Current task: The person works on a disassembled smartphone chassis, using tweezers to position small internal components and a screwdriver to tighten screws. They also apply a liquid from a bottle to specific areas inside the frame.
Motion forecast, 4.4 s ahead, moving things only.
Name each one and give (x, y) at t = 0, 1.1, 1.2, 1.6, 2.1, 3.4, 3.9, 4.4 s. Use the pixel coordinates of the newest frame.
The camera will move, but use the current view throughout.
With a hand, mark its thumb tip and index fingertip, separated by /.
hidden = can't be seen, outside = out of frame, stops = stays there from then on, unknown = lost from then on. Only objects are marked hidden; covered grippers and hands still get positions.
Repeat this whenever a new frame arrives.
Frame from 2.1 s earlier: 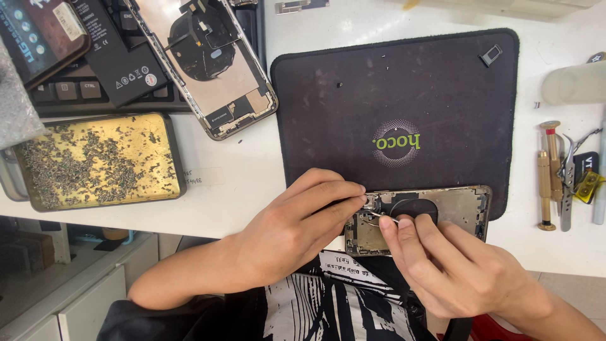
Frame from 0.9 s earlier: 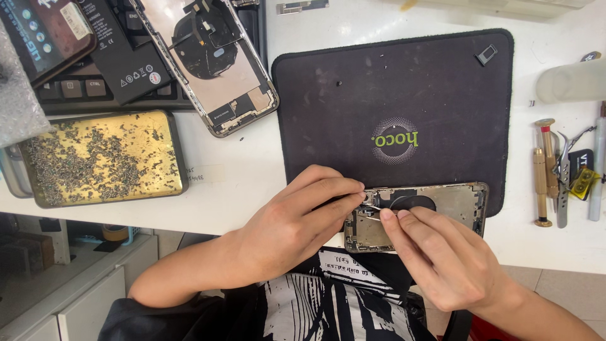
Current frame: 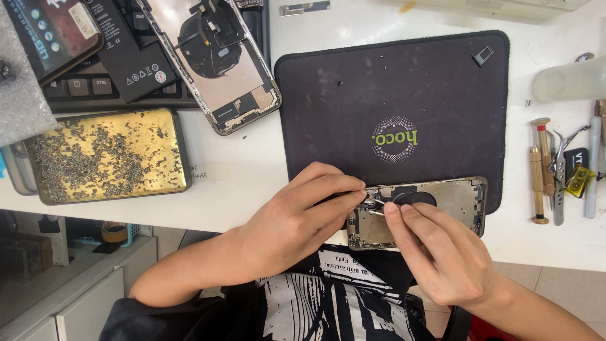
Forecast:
left hand: (346, 218)/(364, 193) (355, 227)/(364, 198) (353, 226)/(363, 198) (351, 226)/(361, 198) (356, 222)/(364, 201) (355, 227)/(360, 206) stops

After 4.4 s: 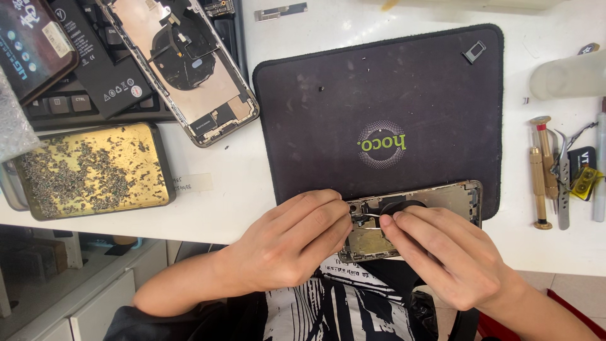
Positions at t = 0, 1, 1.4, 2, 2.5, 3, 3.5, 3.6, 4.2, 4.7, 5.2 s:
empty phone chassis with round hole: (404, 222) (404, 223) (416, 240) (421, 247) stops
curved metal tweezers: (405, 231) (409, 230) (417, 264) (420, 273) (418, 273) (414, 272) (414, 272) (415, 272) (415, 270) (414, 262) (416, 259)
left hand: (340, 237)/(345, 215) (354, 271)/(359, 193) (353, 257)/(368, 232) (355, 262)/(359, 265) (355, 264)/(358, 266) (354, 264)/(359, 267) (350, 263)/(360, 267) (349, 263)/(359, 266) (351, 265)/(357, 268) (348, 264)/(357, 263) (341, 255)/(358, 256)
right hand: (390, 235)/(388, 220) (395, 233)/(390, 213) (398, 253)/(395, 241) (399, 264)/(398, 253) (398, 261)/(400, 250) (397, 263)/(397, 248) (393, 263)/(396, 247) (394, 263)/(396, 248) (398, 268)/(397, 247) (392, 258)/(396, 242) (401, 258)/(398, 240)

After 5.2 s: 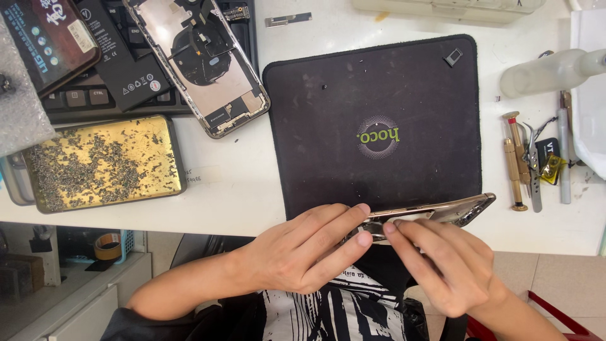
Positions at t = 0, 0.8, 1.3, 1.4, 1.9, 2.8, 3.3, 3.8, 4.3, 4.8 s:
empty phone chassis with round hole: (413, 221) (402, 220) (399, 219) (398, 219) (390, 218) (394, 211) (396, 211) (397, 211) stops
curved metal tweezers: (411, 241) (403, 246) (393, 242) (393, 241) (403, 243) (426, 216) (414, 217) (410, 213) stops
left hand: (344, 238)/(364, 228) (354, 250)/(332, 215) (351, 250)/(331, 210) (352, 250)/(330, 209) (350, 249)/(334, 201) (349, 250)/(353, 179) (350, 241)/(361, 184) (347, 225)/(356, 197) stops
right hand: (397, 242)/(394, 224) (366, 223)/(364, 207) (368, 218)/(369, 206) (367, 218)/(370, 206) (370, 230)/(371, 211) (412, 221)/(410, 203) (401, 224)/(395, 206) (399, 219)/(392, 204) (392, 220)/(388, 208) (395, 221)/(393, 209)

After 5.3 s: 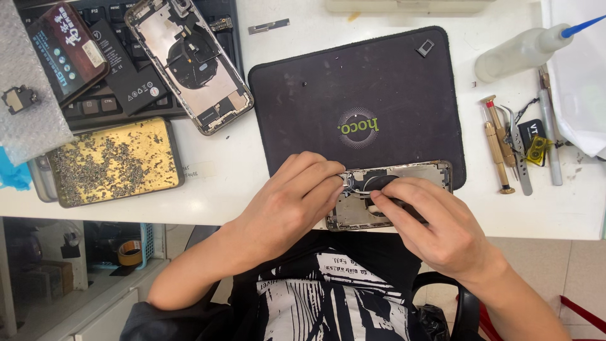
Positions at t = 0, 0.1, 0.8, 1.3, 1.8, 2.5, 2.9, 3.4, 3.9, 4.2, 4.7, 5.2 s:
curved metal tweezers: (394, 201) (392, 201) (390, 205) (389, 203) (390, 198) (388, 206) (390, 207) (391, 206) (391, 206) (391, 206) (400, 208) (384, 185)
left hand: (339, 200)/(341, 181) (338, 200)/(341, 179) (335, 203)/(337, 184) (339, 207)/(334, 192) (338, 204)/(337, 186) (339, 203)/(336, 189) (335, 207)/(337, 190) (326, 206)/(336, 190) (327, 210)/(338, 192) (331, 206)/(339, 189) (328, 211)/(338, 195) (331, 214)/(331, 199)
right hand: (383, 207)/(377, 193) (381, 209)/(375, 194) (378, 207)/(371, 197) (378, 206)/(372, 195) (376, 206)/(374, 189) (378, 212)/(373, 199) (376, 213)/(372, 203) (376, 210)/(374, 201) (374, 209)/(372, 202) (375, 210)/(372, 201) (390, 218)/(385, 200) (359, 189)/(353, 168)

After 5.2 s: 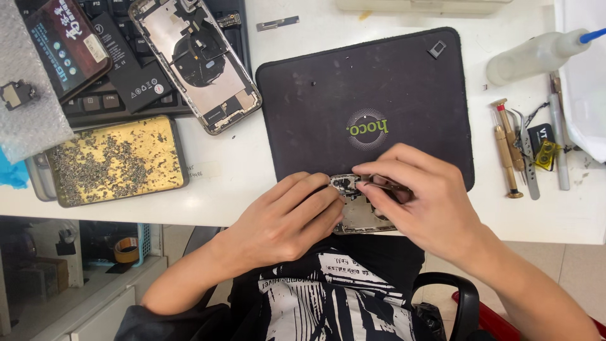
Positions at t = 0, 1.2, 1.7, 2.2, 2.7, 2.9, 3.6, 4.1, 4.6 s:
curved metal tweezers: (390, 188) (389, 197) (383, 193) (382, 186) (402, 207) (398, 211) (403, 212) (423, 217) (447, 194)
small black flex cable: (350, 187) (346, 190) (349, 188) (355, 187) (362, 185) (362, 184) (360, 189) (362, 190) (400, 162)
left hand: (337, 217)/(337, 201) (322, 216)/(332, 195) (325, 211)/(335, 184) (328, 208)/(333, 191) (333, 197)/(341, 183) (333, 197)/(341, 182) (332, 199)/(340, 184) (332, 208)/(338, 192) (361, 250)/(362, 166)
right hand: (364, 191)/(359, 170) (355, 194)/(353, 179) (357, 193)/(351, 178) (360, 189)/(349, 175) (372, 206)/(365, 192) (373, 202)/(364, 190) (371, 220)/(372, 205) (385, 223)/(385, 208) (412, 179)/(414, 170)

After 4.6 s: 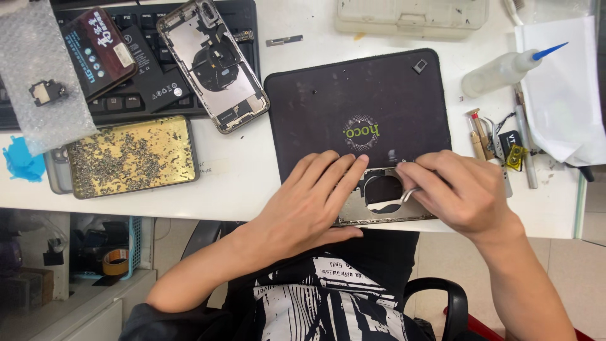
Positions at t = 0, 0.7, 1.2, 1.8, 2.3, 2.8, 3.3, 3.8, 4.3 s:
empty phone chassis with round hole: (381, 194) (297, 222) (225, 199) (39, 97) (23, 38) outside (2, 41) stops
phone chassis with black charging coil: (213, 65) (213, 65) (213, 65) (213, 65) (213, 65) (213, 65) (213, 65) (213, 72) (323, 185)
curved metal tweezers: (433, 186) (435, 180) (428, 169) (432, 167) (428, 182) (422, 179) (427, 179) (437, 179) (476, 172)
small black flex cable: (391, 159) (378, 162) (390, 158) (395, 159) (382, 169) (382, 172) (390, 173) (398, 171) (429, 160)
left hand: (358, 239)/(359, 159) (273, 260)/(273, 191) (213, 241)/(157, 180) (38, 145)/outside (21, 86)/outside (43, 135)/outside (187, 58)/(235, 12) (178, 41)/(203, 17) (283, 215)/(287, 158)
right hand: (402, 175)/(404, 165) (400, 168)/(404, 157) (406, 162)/(409, 150) (412, 162)/(414, 155) (399, 171)/(402, 161) (397, 167)/(400, 158) (403, 167)/(407, 157) (412, 168)/(417, 156) (444, 150)/(450, 147)

